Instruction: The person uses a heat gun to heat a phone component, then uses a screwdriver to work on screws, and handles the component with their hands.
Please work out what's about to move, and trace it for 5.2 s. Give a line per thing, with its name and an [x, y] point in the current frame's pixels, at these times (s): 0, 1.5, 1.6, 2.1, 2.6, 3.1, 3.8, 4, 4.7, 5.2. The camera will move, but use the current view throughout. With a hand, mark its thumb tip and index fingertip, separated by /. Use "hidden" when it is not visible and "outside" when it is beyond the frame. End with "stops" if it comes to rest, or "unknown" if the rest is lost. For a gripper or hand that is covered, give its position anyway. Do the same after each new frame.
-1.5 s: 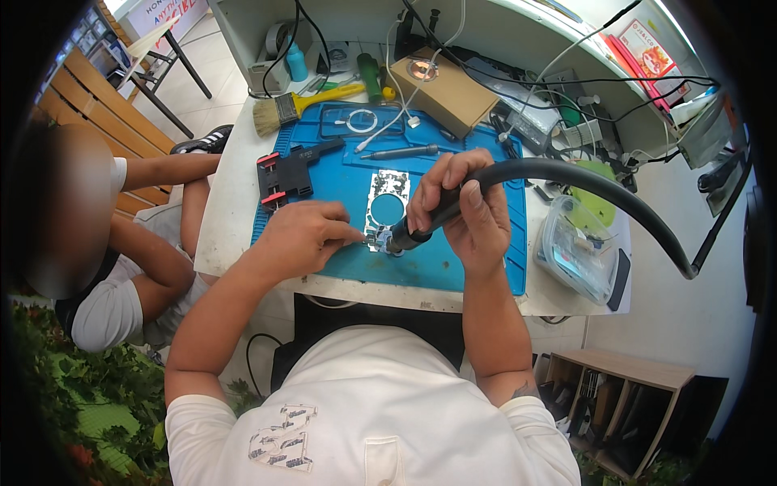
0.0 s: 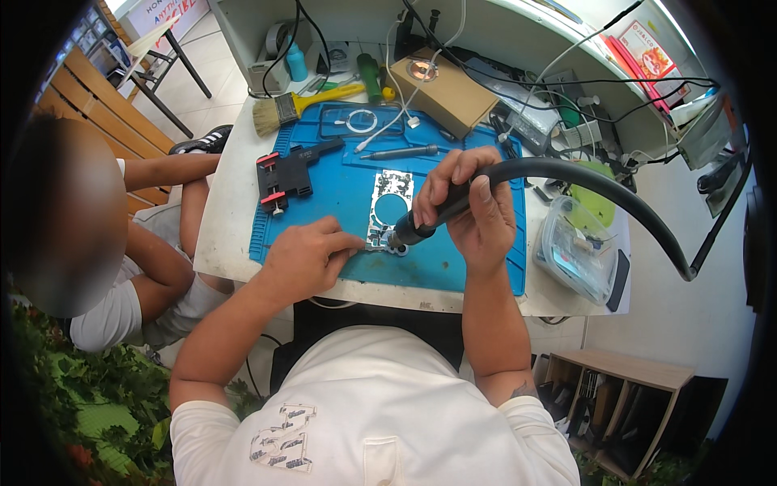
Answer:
black heat gun with hose: [454, 202] [464, 205] [465, 205] [466, 205] [467, 207] [469, 209] [469, 209] [469, 210] [496, 211] [495, 212]
left hand: [344, 255]/[360, 246] [353, 254]/[365, 247] [352, 254]/[365, 246] [357, 251]/[365, 246] [356, 252]/[363, 246] [361, 252]/[365, 247] [363, 257]/[366, 252] [369, 256]/[371, 250] [365, 252]/[367, 247] [372, 255]/[374, 251]

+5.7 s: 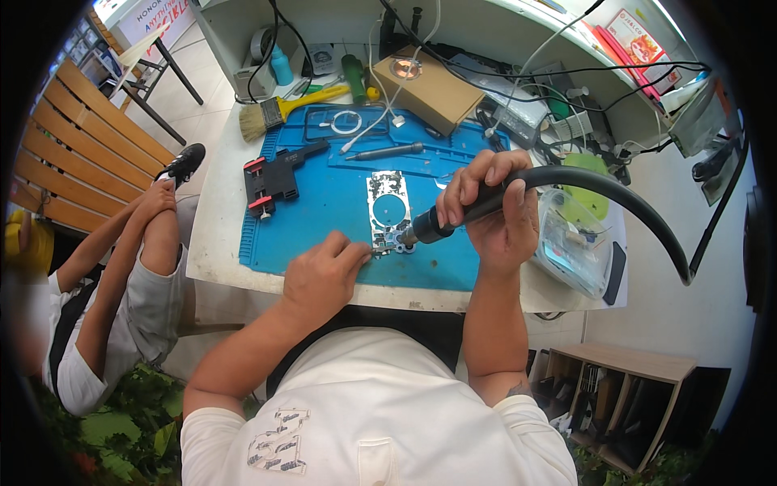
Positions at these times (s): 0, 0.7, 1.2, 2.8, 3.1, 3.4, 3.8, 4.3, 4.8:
black heat gun with hose: [476, 207] [479, 206] [487, 209] [483, 220] [483, 220] [484, 220] [484, 219] [473, 223] [474, 221]
right hand: [522, 186]/[496, 177] [524, 184]/[499, 176] [538, 193]/[508, 184] [531, 203]/[503, 195] unknown

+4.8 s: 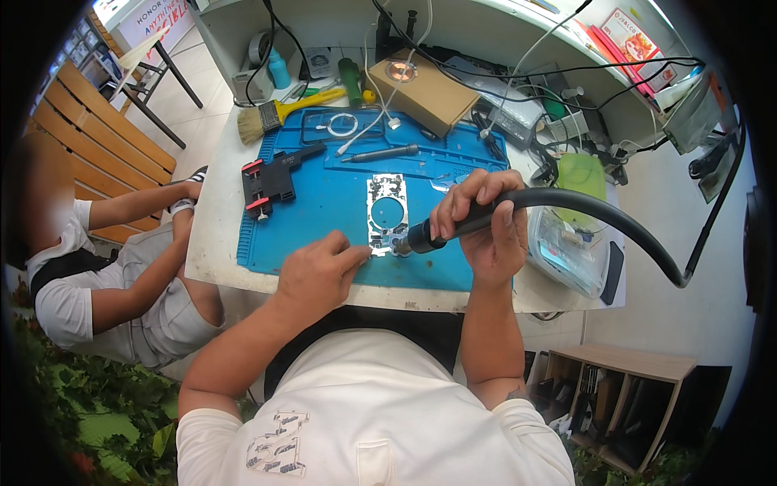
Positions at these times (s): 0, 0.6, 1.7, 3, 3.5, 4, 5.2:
black heat gun with hose: [466, 220] [469, 217] hidden [489, 219] [494, 222] [546, 234] hidden
slim metal blade tool: [369, 253] [368, 253] [369, 253] [345, 255] [345, 242] [329, 213] [313, 218]
left hand: [359, 261]/[366, 253] [363, 260]/[361, 255] [364, 258]/[360, 256] [355, 255]/[356, 250] [356, 245]/[360, 239] [326, 216]/[332, 206] [231, 248]/[228, 239]

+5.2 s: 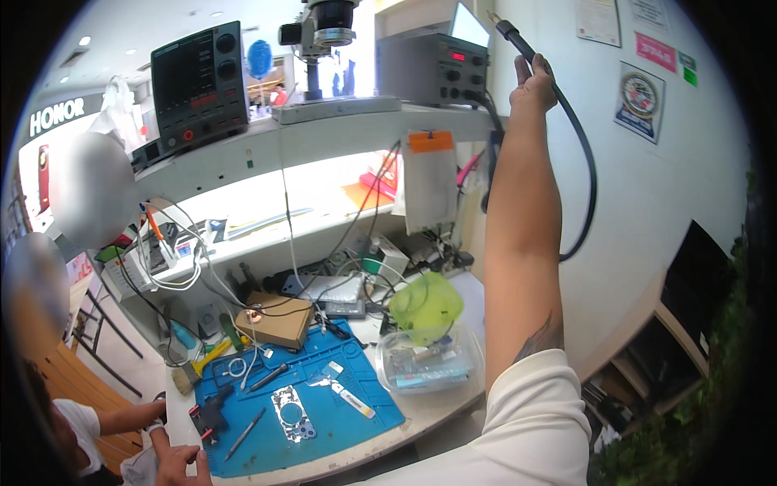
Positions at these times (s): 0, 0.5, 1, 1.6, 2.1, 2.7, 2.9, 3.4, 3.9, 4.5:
left hand: [199, 457]/[194, 451] outside [226, 440]/[221, 433] [221, 422]/[216, 414] [243, 420]/[239, 410] [250, 433]/[246, 424] [252, 434]/[248, 425] stops

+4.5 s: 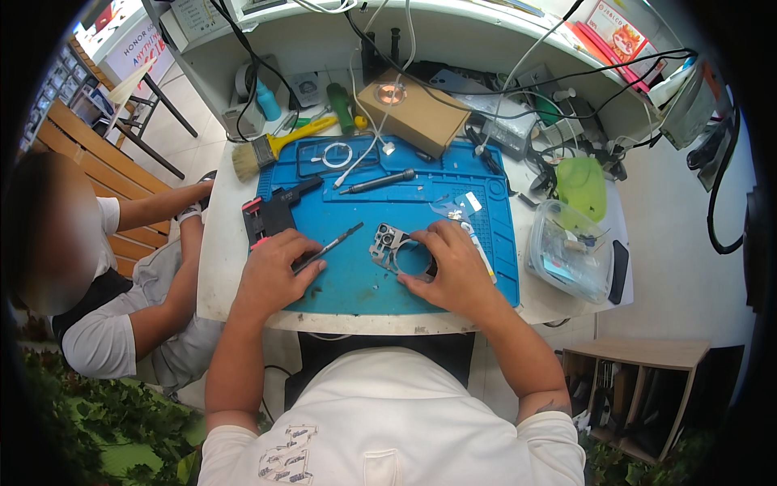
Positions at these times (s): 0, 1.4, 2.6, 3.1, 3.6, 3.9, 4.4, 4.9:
silver phone frame with round cutout: [407, 255] [427, 236] [455, 273] [420, 275] [412, 262] [411, 260] [403, 260] [400, 262]
slim metal blade tool: [323, 250] [324, 251] hidden [310, 257] [332, 242] [330, 239] [324, 258] [351, 271]
tiny dark phone part: hidden [388, 240] [426, 207] [426, 227] stops
left hand: [320, 266]/[316, 251] [322, 263]/[319, 249] [414, 208]/[420, 201] [368, 205]/[370, 196] [329, 250]/[330, 235] [328, 246]/[330, 232] [334, 264]/[342, 250] [346, 277]/[359, 266]
right hand: [407, 277]/[415, 238] [423, 258]/[439, 233] [464, 251]/[452, 264] [429, 254]/[423, 260] [416, 276]/[429, 245] [410, 278]/[421, 242] [395, 278]/[417, 244] [387, 276]/[414, 251]

